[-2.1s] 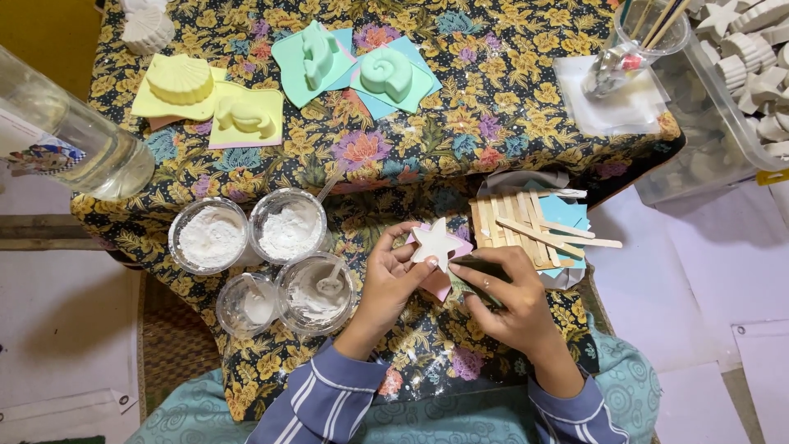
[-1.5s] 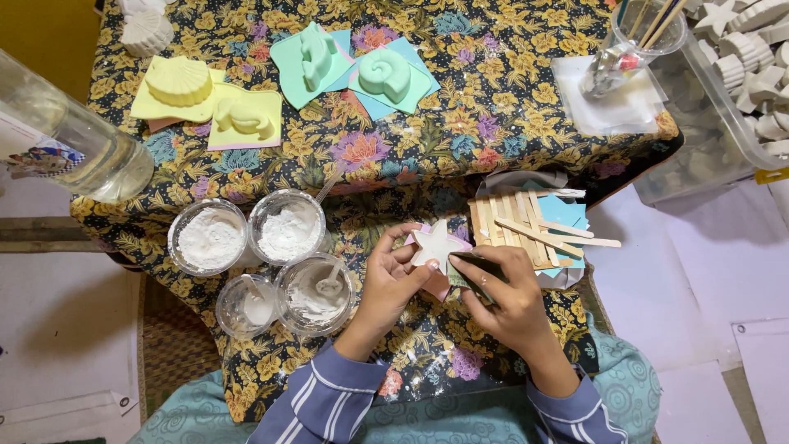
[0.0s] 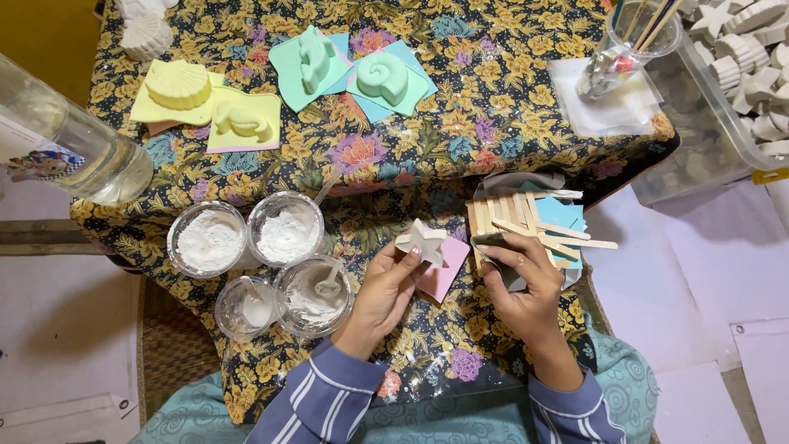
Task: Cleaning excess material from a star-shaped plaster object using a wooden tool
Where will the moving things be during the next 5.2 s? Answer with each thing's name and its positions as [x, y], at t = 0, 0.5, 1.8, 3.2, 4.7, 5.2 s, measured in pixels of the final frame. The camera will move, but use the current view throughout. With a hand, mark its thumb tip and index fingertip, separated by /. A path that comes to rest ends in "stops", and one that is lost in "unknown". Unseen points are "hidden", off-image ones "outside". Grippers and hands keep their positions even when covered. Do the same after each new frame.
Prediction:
dark green folded sanding pad: [496, 259] [467, 271] [465, 275] [469, 270] [506, 259] [463, 275]
left hand: [419, 250]/[421, 235] [420, 251]/[410, 227] [422, 255]/[413, 234] [431, 258]/[420, 237] [435, 246]/[433, 232] [425, 249]/[417, 221]
right hand: [488, 261]/[485, 249] [456, 277]/[449, 263] [460, 282]/[445, 265] [454, 277]/[448, 261] [488, 257]/[485, 239] [455, 283]/[445, 266]

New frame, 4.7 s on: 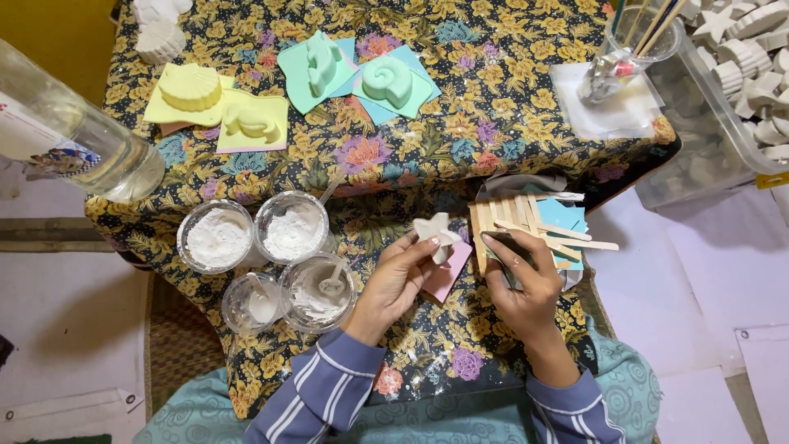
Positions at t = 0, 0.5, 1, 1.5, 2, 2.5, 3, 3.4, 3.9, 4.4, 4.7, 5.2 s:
dark green folded sanding pad: [507, 257] [465, 271] [466, 268] [465, 274] [464, 280] [468, 269] [471, 265] [469, 268] [464, 270] [478, 263] [473, 266] [481, 279]
left hand: [437, 243]/[435, 230] [428, 246]/[420, 219] [427, 249]/[417, 220] [424, 246]/[414, 219] [426, 248]/[416, 219] [431, 252]/[419, 221] stops
right hand: [489, 255]/[486, 236] [456, 280]/[447, 263] [457, 275]/[449, 258] [460, 281]/[449, 267] [461, 287]/[446, 272] [464, 275]/[450, 260] [464, 268]/[453, 250] [461, 272]/[451, 254] [456, 276]/[445, 260] [471, 262]/[462, 246] [464, 271]/[453, 252] [479, 302]/[466, 242]

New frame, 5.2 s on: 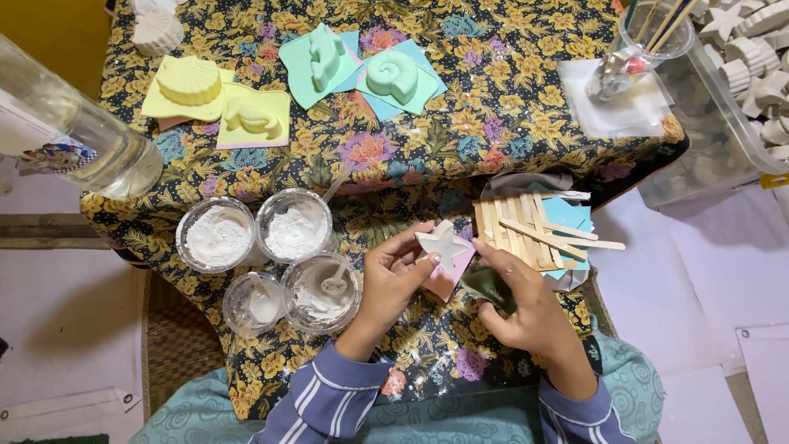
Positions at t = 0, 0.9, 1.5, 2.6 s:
right hand: [486, 305]/[474, 244] [479, 305]/[451, 256] [490, 304]/[461, 273] [479, 273]/[475, 251]

